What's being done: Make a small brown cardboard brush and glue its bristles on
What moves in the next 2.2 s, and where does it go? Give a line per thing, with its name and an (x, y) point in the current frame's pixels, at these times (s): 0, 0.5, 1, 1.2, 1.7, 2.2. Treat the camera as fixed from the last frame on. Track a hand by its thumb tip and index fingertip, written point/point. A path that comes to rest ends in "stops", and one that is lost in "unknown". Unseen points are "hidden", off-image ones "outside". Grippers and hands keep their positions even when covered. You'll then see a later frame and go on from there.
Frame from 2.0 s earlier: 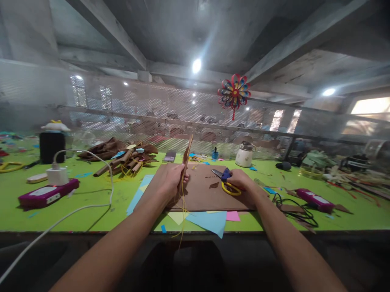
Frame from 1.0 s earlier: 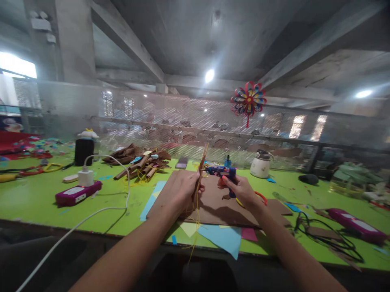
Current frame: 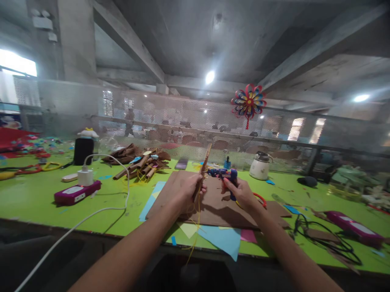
blue hot glue gun: (226, 175) (226, 175) (226, 175) (226, 176) (240, 182) (241, 194)
right hand: (225, 181)/(224, 188) (225, 181)/(225, 188) (225, 182)/(224, 188) (224, 182)/(224, 188) (238, 184)/(238, 182) (227, 174)/(225, 175)

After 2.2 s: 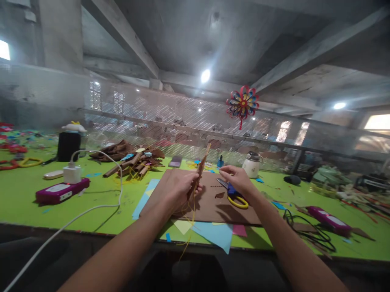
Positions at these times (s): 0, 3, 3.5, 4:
right hand: (222, 173)/(220, 174) (202, 183)/(195, 174) (204, 185)/(201, 170) (213, 179)/(211, 168)

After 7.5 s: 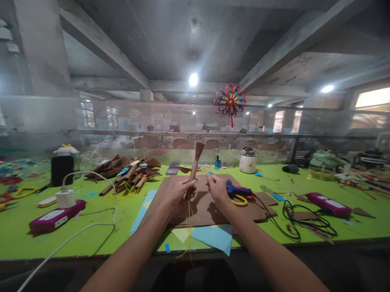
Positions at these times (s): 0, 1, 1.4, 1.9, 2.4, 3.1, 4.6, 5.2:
brown cardboard brush with yellow string: (194, 169) (188, 169) (186, 168) (189, 170) (191, 171) (190, 167) (195, 171) (194, 171)
blue hot glue gun: (236, 190) (236, 190) (236, 190) (236, 190) (229, 189) (229, 188) (218, 173) (218, 173)
left hand: (197, 181)/(197, 184) (193, 177)/(193, 181) (192, 178)/(190, 180) (194, 178)/(193, 181) (193, 178)/(194, 182) (193, 177)/(190, 182) (192, 177)/(199, 183) (192, 178)/(198, 183)
right hand: (207, 174)/(207, 185) (216, 166)/(219, 177) (228, 175)/(231, 181) (233, 174)/(232, 179) (230, 181)/(229, 184) (235, 192)/(235, 191) (224, 174)/(218, 181) (223, 174)/(218, 182)

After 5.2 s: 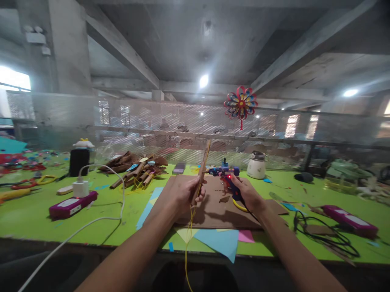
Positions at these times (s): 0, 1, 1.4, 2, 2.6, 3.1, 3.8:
blue hot glue gun: (227, 175) (227, 175) (229, 175) (228, 174) (236, 187) (248, 195) (248, 195)
left hand: (199, 178)/(205, 184) (200, 178)/(205, 185) (200, 178)/(205, 184) (199, 177)/(205, 184) (198, 174)/(203, 181) (199, 175)/(205, 183) (203, 186)/(200, 187)
right hand: (231, 177)/(225, 184) (231, 177)/(225, 184) (232, 177)/(225, 183) (231, 177)/(225, 184) (241, 191)/(242, 192) (224, 200)/(224, 203) (205, 187)/(201, 190)

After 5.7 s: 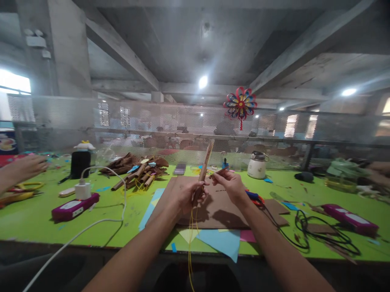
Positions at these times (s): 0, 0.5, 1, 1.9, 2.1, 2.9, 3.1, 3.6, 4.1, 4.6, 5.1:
left hand: (203, 183)/(209, 184) (205, 184)/(213, 188) (205, 185)/(213, 188) (207, 183)/(212, 190) (208, 184)/(210, 193) (210, 184)/(212, 188) stops

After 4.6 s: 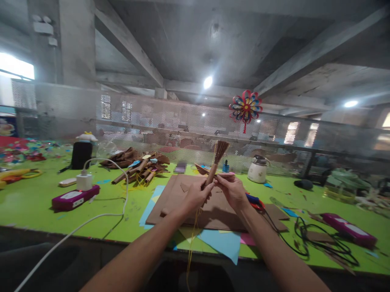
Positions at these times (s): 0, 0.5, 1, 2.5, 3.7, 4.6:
blue hot glue gun: (253, 200) (253, 200) (253, 200) (253, 200) (253, 200) (240, 190)
right hand: (219, 178)/(219, 176) (219, 178)/(220, 176) (219, 178)/(219, 177) (216, 179)/(217, 177) (219, 178)/(220, 172) (241, 196)/(240, 197)

